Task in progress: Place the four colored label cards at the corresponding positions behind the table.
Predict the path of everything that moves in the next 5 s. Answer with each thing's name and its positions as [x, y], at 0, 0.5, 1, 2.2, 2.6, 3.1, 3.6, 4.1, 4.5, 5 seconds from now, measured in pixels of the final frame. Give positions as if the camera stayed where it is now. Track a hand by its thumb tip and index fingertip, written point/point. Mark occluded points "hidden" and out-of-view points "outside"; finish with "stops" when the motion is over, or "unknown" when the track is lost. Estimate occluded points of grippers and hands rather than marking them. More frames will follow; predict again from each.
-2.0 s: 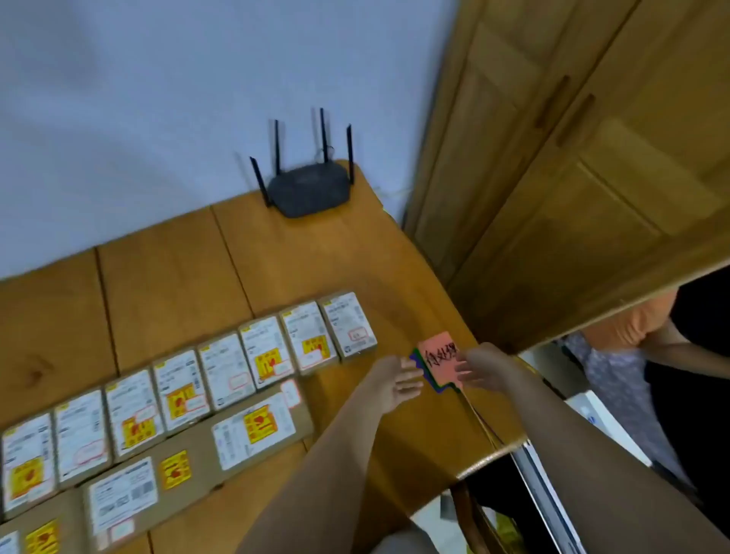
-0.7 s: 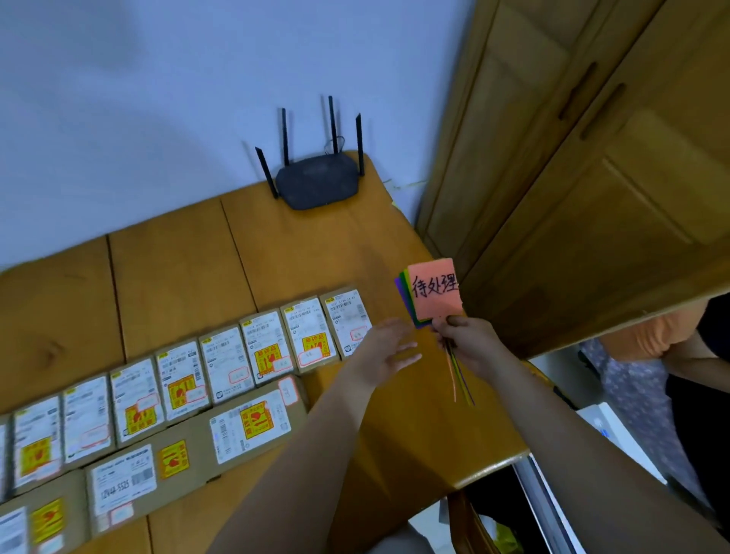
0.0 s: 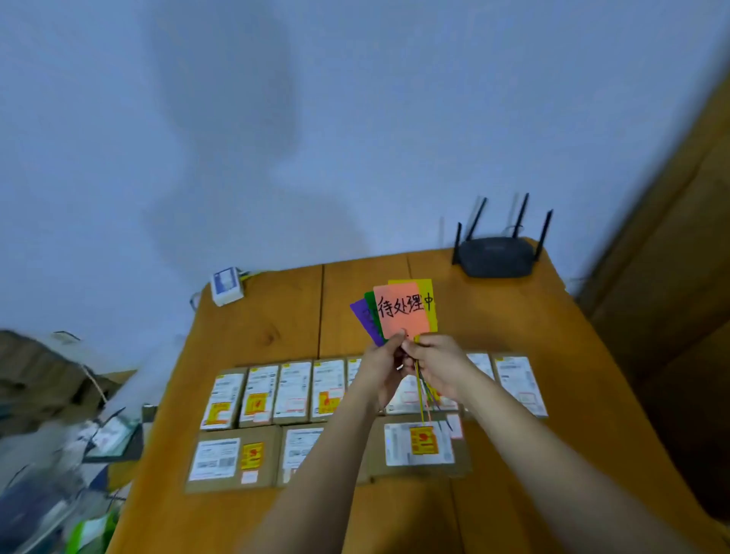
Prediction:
pink label card: [400, 311] [255, 331] [226, 335] [239, 275] [262, 290] stops
yellow label card: [424, 299] [210, 323] [178, 341] [198, 279] [179, 281] [196, 276] [189, 275] [190, 274] [256, 299] [312, 276]
green label card: [372, 308] [193, 339] [157, 347] [181, 289] [165, 291] [178, 283] [171, 284] [168, 286] [192, 330] [259, 304]
purple label card: [363, 316] [186, 340] hidden [172, 293] [172, 288] [171, 283] [164, 287] [156, 294] [174, 341] [243, 317]
left hand: [406, 337]/[408, 337] [222, 343]/[246, 340] [196, 351]/[209, 343] [202, 297]/[210, 300] [189, 294]/[195, 295] [198, 296]/[203, 293] [193, 302]/[198, 300] [183, 315]/[192, 315] [209, 345]/[212, 348] [274, 320]/[272, 323]
right hand: [403, 347]/[401, 350] [232, 367]/[222, 370] [201, 365]/[206, 374] [222, 299]/[220, 299] [251, 307]/[250, 306] [253, 307]/[257, 307] [192, 298]/[188, 298] [183, 308]/[185, 310] [262, 339]/[253, 328] [314, 302]/[309, 301]

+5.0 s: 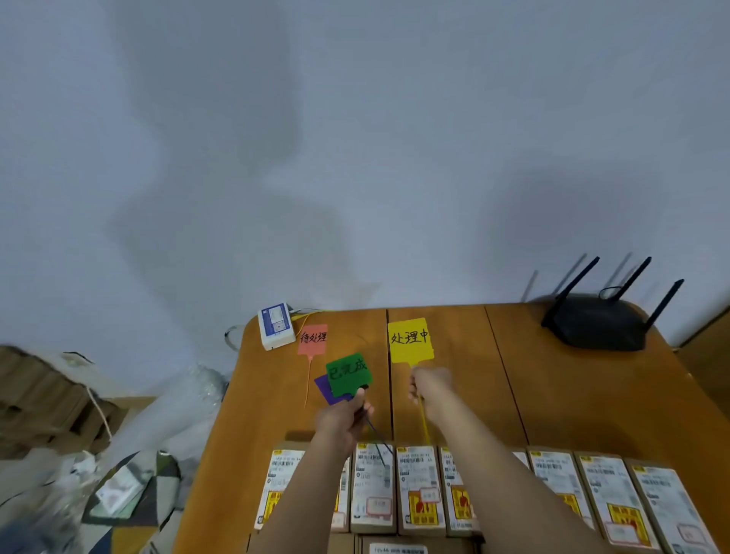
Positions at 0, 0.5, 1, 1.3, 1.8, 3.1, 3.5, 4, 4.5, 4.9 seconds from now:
yellow label card: [409, 340] [376, 336] [369, 336] stops
green label card: [348, 374] [320, 336] [313, 322] [318, 327] [315, 325] [447, 368] [491, 349] [470, 336] [436, 335] [433, 335]
purple label card: [327, 390] [303, 345] [297, 330] [301, 334] [299, 332] [359, 399] [436, 362] [428, 338] [392, 333] [389, 325]
left hand: [367, 396]/[364, 399] [332, 356]/[328, 360] [324, 340]/[320, 342] [328, 344]/[325, 346] [325, 344]/[320, 346] [379, 430]/[377, 426] [457, 399]/[450, 399] [444, 364]/[441, 366] [406, 353]/[405, 355] [403, 347]/[404, 346]
right hand: [414, 375]/[410, 375] [376, 356]/[376, 357] [369, 352]/[373, 354] [371, 352]/[373, 352] [372, 352]/[375, 354] [440, 403]/[439, 404] [496, 384]/[498, 377] [474, 364]/[479, 359] [437, 355]/[439, 356] [435, 357]/[438, 358]

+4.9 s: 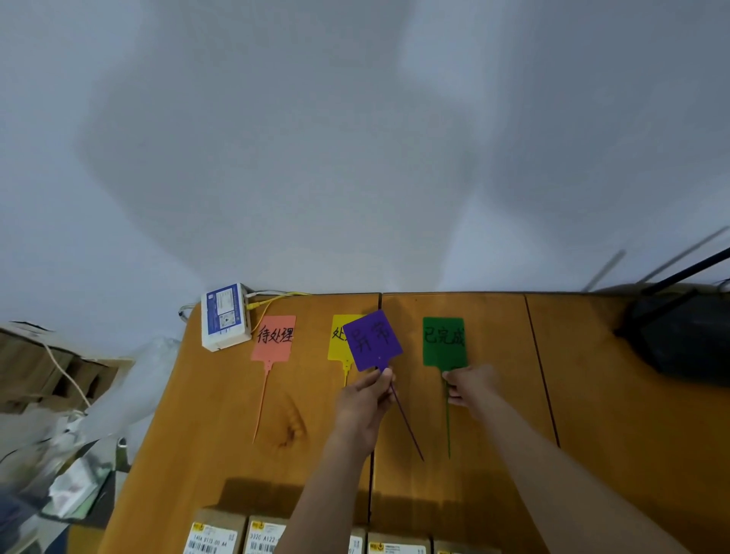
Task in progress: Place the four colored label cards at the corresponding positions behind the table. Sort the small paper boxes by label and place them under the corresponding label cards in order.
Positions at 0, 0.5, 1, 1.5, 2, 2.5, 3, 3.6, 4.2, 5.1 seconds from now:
purple label card: [372, 340] [371, 342] [419, 380] [589, 477] [645, 411] [543, 341] [537, 337] [544, 345] stops
left hand: [391, 377]/[393, 375] [391, 379]/[393, 375] [448, 435]/[436, 428] outside [694, 504]/[697, 507] [550, 385]/[560, 386] [541, 377]/[558, 380] [552, 386]/[564, 392] [576, 471]/[587, 473] outside
right hand: [443, 379]/[448, 379] [438, 372]/[446, 379] [447, 455]/[446, 446] outside [696, 515]/[694, 510] [565, 387]/[566, 393] [561, 378]/[554, 377] [569, 387]/[572, 391] [648, 456]/[625, 448] outside

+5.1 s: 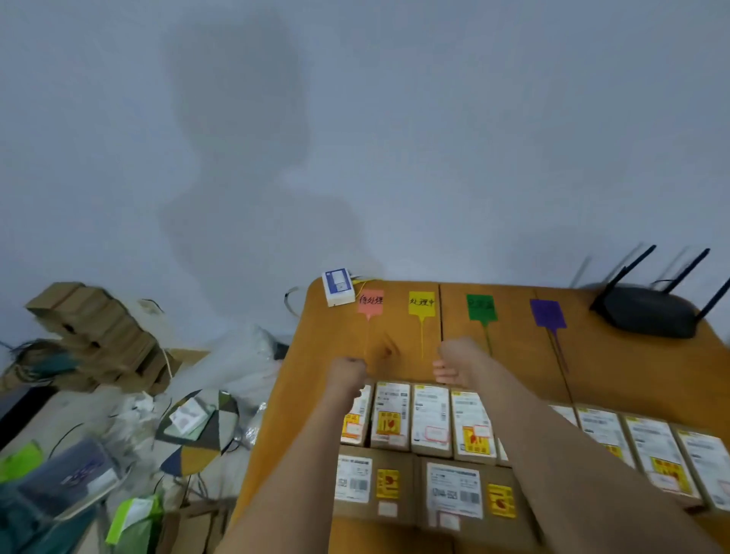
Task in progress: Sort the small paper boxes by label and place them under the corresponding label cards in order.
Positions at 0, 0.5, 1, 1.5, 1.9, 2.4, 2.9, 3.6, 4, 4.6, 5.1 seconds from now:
small box with yellow sticker: [355, 415] [355, 415] [350, 404] [358, 312] [355, 283] [384, 347] [393, 304] [391, 297] stops
left hand: [361, 367]/[364, 370] [325, 387]/[327, 387] [341, 386]/[348, 391] [342, 310]/[335, 287] [334, 286]/[324, 251] [364, 344]/[366, 332] [381, 304]/[391, 297] [387, 306]/[390, 293] [377, 301]/[382, 298] [370, 321]/[374, 303] [369, 322]/[372, 303]
right hand: [439, 352]/[443, 350] [367, 381]/[372, 387] [362, 385]/[361, 387] [359, 304]/[375, 295] [375, 276]/[383, 247] [399, 338]/[408, 343] [402, 313]/[404, 307] [399, 308]/[395, 300] [400, 307]/[406, 299] [379, 309]/[392, 289] [378, 309]/[393, 287]

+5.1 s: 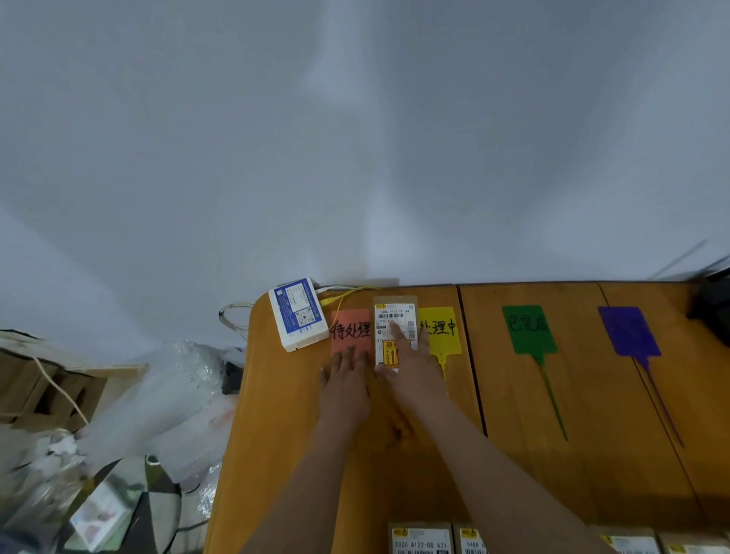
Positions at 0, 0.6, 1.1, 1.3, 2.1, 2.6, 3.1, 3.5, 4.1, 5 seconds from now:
small box with yellow sticker: [421, 540] [421, 540] outside outside outside outside outside [555, 434] [493, 326] [497, 334]
left hand: [360, 380]/[361, 343] [374, 468]/[364, 446] outside outside unknown
right hand: [374, 363]/[394, 317] [448, 446]/[457, 455] outside/[446, 551] outside unknown

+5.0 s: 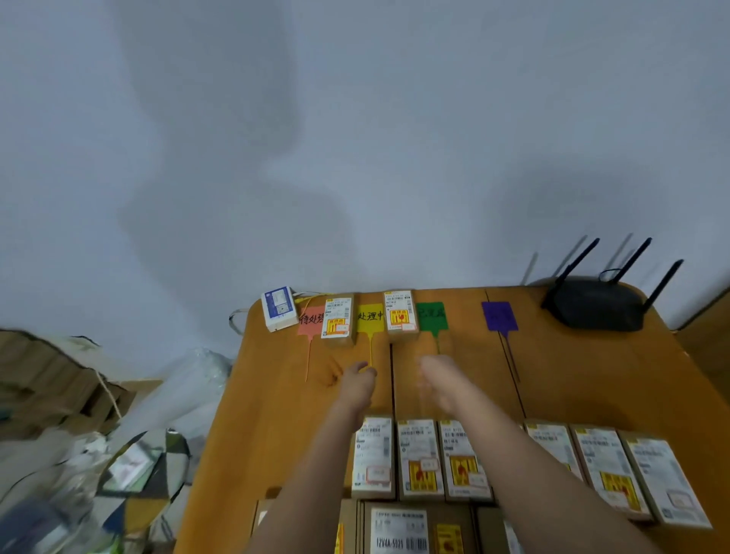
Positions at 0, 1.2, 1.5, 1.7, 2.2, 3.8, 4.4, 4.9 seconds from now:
small box with white label: [373, 456] [372, 457] [365, 449] [349, 410] [281, 360] [321, 376] [328, 364] [309, 373]
left hand: [375, 371]/[371, 363] [347, 442]/[352, 449] [352, 425]/[361, 431] [332, 400]/[338, 400] [245, 370]/[238, 343] [304, 381]/[306, 370] [312, 369]/[309, 363] [322, 409]/[330, 397]
right hand: [419, 361]/[418, 362] [388, 414]/[386, 441] [374, 411]/[370, 433] [356, 394]/[360, 400] [290, 351]/[298, 342] [327, 383]/[323, 383] [340, 362]/[345, 363] [387, 408]/[391, 407]

